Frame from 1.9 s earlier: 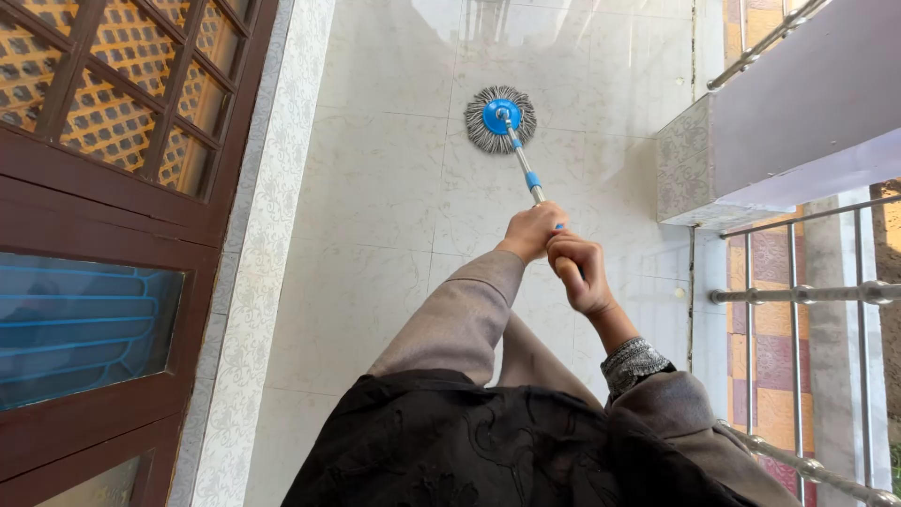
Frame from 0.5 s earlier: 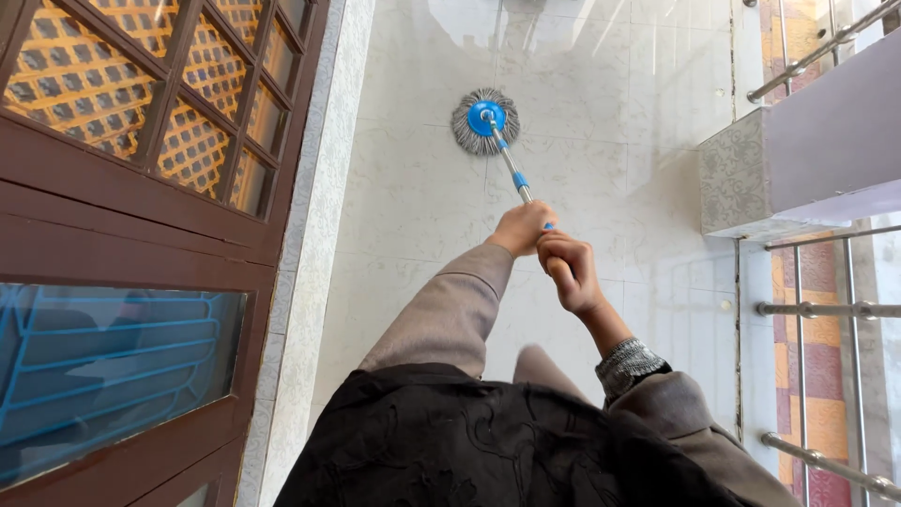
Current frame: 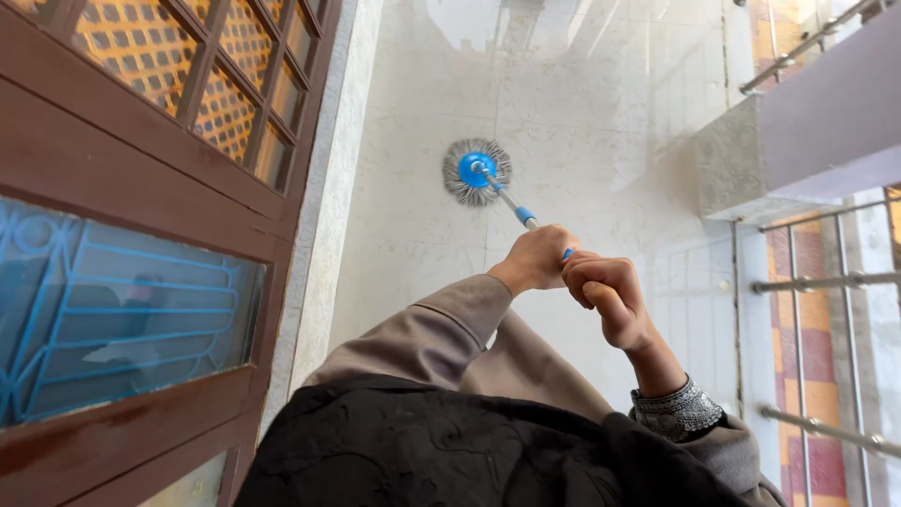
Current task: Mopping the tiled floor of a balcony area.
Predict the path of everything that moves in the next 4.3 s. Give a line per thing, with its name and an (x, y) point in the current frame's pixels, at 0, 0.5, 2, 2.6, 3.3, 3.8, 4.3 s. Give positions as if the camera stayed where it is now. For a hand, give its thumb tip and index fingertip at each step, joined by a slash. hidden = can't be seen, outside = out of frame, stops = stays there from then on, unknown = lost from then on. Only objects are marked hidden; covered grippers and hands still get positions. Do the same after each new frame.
blue spin mop with metal handle: (497, 187) (403, 195) (276, 77) outside outside (412, 17) outside
left hand: (564, 264)/(560, 270) (504, 278)/(503, 283) (368, 175)/(368, 176) (330, 59)/(336, 28) (399, 61)/(402, 79) (470, 103)/(465, 105) (450, 21)/(449, 33)
right hand: (585, 291)/(594, 311) (515, 309)/(533, 328) (316, 151)/(331, 171) (286, 10)/(291, 23) (325, 15)/(326, 32) (407, 12)/(412, 29) outside

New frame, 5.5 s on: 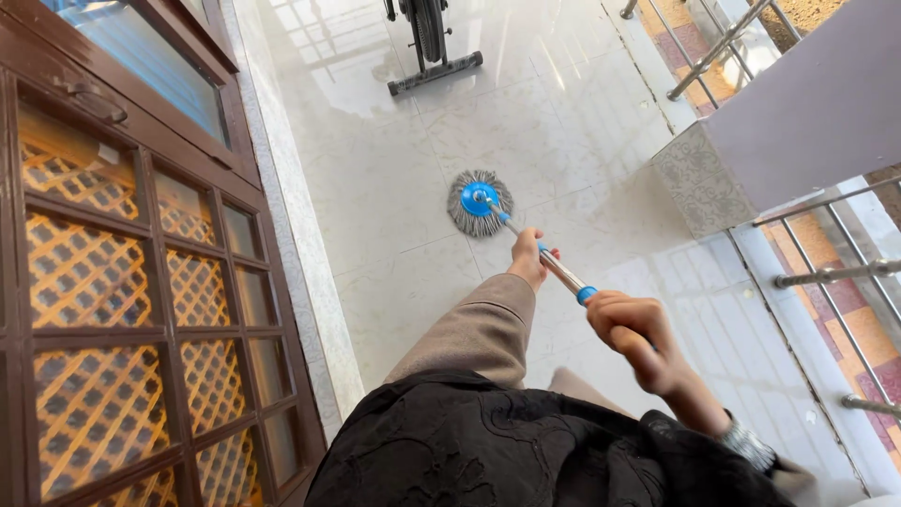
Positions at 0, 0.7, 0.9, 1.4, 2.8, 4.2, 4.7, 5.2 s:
blue spin mop with metal handle: (503, 217) (528, 116) (558, 148) (653, 228) (699, 170) (741, 60) (739, 31) outside
left hand: (538, 232)/(531, 243) (559, 178)/(559, 187) (592, 187)/(587, 198) (672, 228)/(664, 246) (718, 210)/(705, 215) (770, 140)/(766, 144) (759, 104)/(758, 111) (731, 60)/(733, 71)
right hand: (609, 334)/(627, 354) (601, 205)/(608, 220) (679, 239)/(688, 256) outside outside (892, 139)/(870, 144) (889, 91)/(870, 92) (804, 69)/(793, 56)

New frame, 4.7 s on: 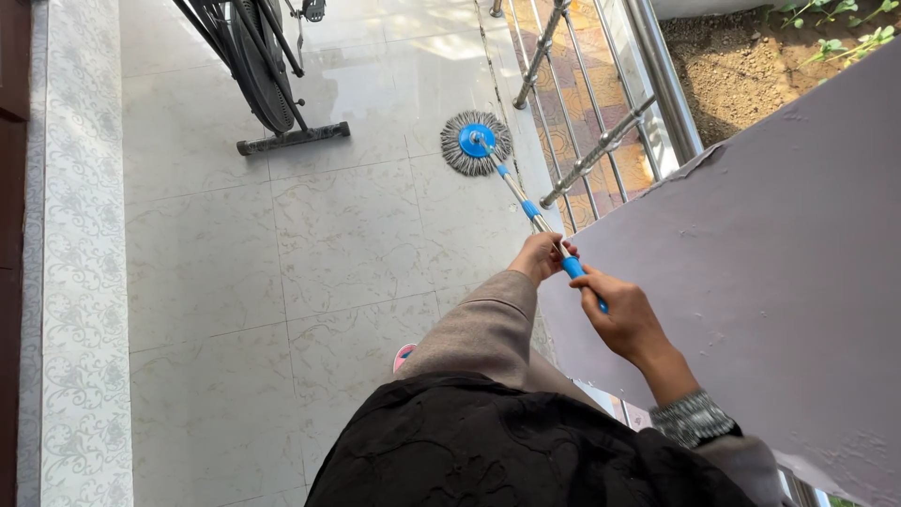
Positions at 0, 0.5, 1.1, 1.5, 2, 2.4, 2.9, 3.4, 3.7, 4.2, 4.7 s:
blue spin mop with metal handle: (501, 170) (495, 113) (488, 51) (485, 136) (434, 100) (394, 30) (401, 79) (367, 141) (268, 167) (132, 188) (238, 183)
left hand: (556, 234)/(559, 239) (543, 178)/(551, 186) (532, 152)/(548, 117) (580, 222)/(574, 216) (509, 178)/(512, 168) (459, 120)/(467, 98) (482, 154)/(478, 152) (494, 171)/(483, 179) (406, 174)/(393, 185) (267, 211)/(259, 208) (378, 187)/(376, 189)
right hand: (585, 289)/(574, 284) (568, 219)/(566, 200) (569, 152)/(562, 129) (629, 240)/(617, 222) (536, 193)/(524, 170) (481, 117)/(473, 98) (511, 143)/(489, 127) (532, 171)/(503, 146) (425, 156)/(387, 155) (275, 204)/(237, 195) (392, 163)/(361, 153)

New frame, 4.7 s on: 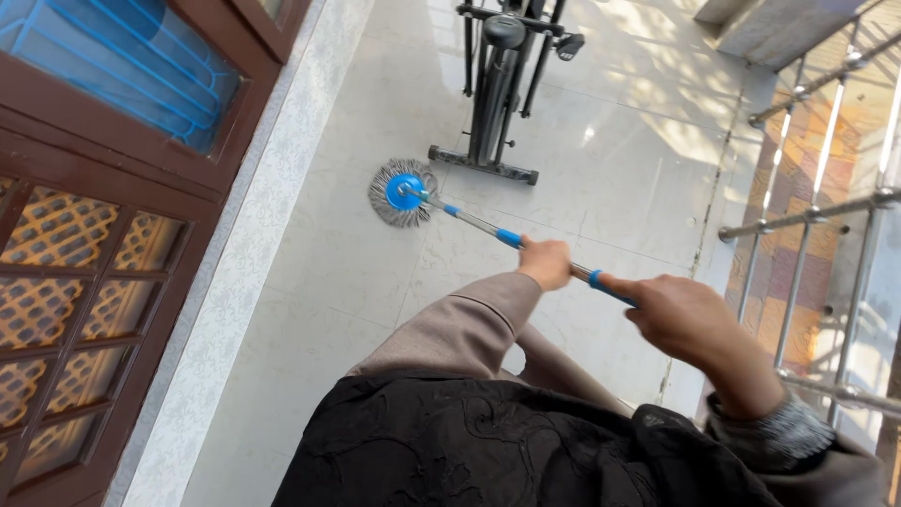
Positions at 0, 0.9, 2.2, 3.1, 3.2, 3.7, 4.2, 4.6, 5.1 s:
blue spin mop with metal handle: (450, 210) (649, 171) (615, 143) (649, 86) (664, 68) outside outside outside (717, 12)
left hand: (560, 270)/(556, 270) (684, 268)/(689, 265) (674, 241)/(671, 236) (725, 206)/(731, 195) (729, 183)/(733, 178) (678, 89)/(676, 76) (712, 102)/(710, 95) (684, 87)/(696, 70) (728, 117)/(739, 101)
right hand: (634, 317)/(602, 280) (745, 299)/(738, 277) (729, 265)/(719, 238) (791, 216)/(783, 190) (783, 189)/(778, 169) (720, 89)/(710, 64) (749, 101)/(738, 80) (723, 87)/(711, 65) (763, 115)/(751, 96)

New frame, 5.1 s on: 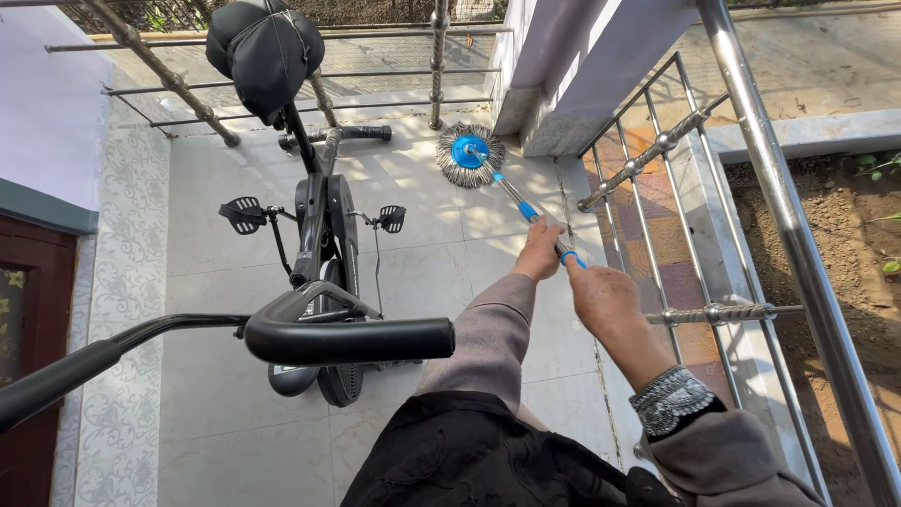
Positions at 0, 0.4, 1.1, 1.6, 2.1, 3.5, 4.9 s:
blue spin mop with metal handle: (497, 176) (515, 183) (591, 245) (609, 285) (626, 367) (403, 202) (481, 403)
left hand: (560, 250)/(562, 231) (591, 264)/(581, 245) (641, 335)/(643, 307) (660, 383)/(664, 364) (726, 452)/(717, 445) (501, 275)/(503, 270) (610, 470)/(610, 463)
right hand: (587, 282)/(567, 259) (628, 313)/(605, 283) (701, 390)/(673, 352) (729, 481)/(712, 432) outside (536, 307)/(516, 281) outside

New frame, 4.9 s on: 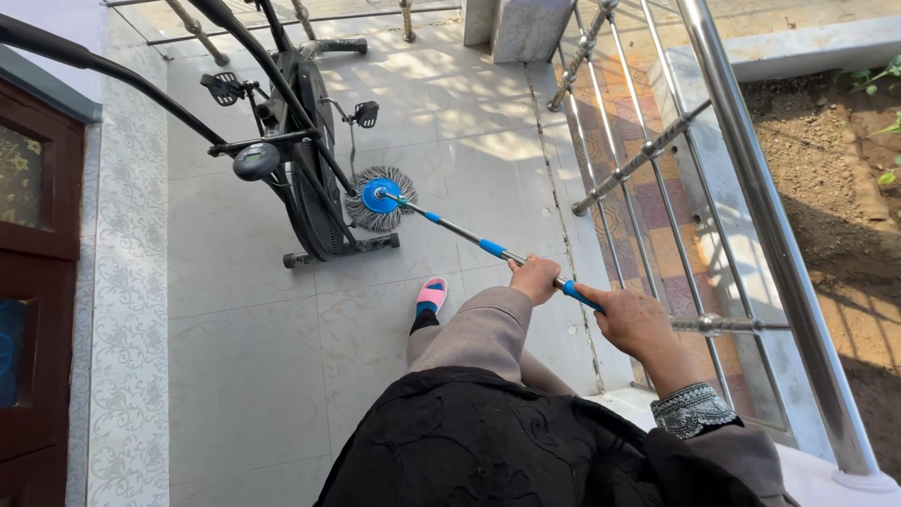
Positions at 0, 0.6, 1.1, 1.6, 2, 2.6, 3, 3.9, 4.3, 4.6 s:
blue spin mop with metal handle: (431, 217) (429, 226) (384, 249) (510, 311) (473, 398) (315, 394) (229, 422) (115, 491) (87, 426) (132, 386)
left hand: (554, 286)/(555, 282) (527, 302)/(531, 300) (496, 314)/(497, 314) (615, 385)/(620, 386) (616, 428)/(620, 432) (457, 389)/(461, 384) (364, 425)/(373, 415) (277, 467)/(283, 468) (248, 443)/(254, 437) (275, 423)/(282, 415)
right hand: (598, 314)/(578, 285) (544, 352)/(532, 322) (508, 364)/(501, 341) (659, 463)/(642, 425) outside/(659, 487) (470, 484)/(444, 451) outside/(334, 491) outside outside/(168, 506) outside/(193, 484)

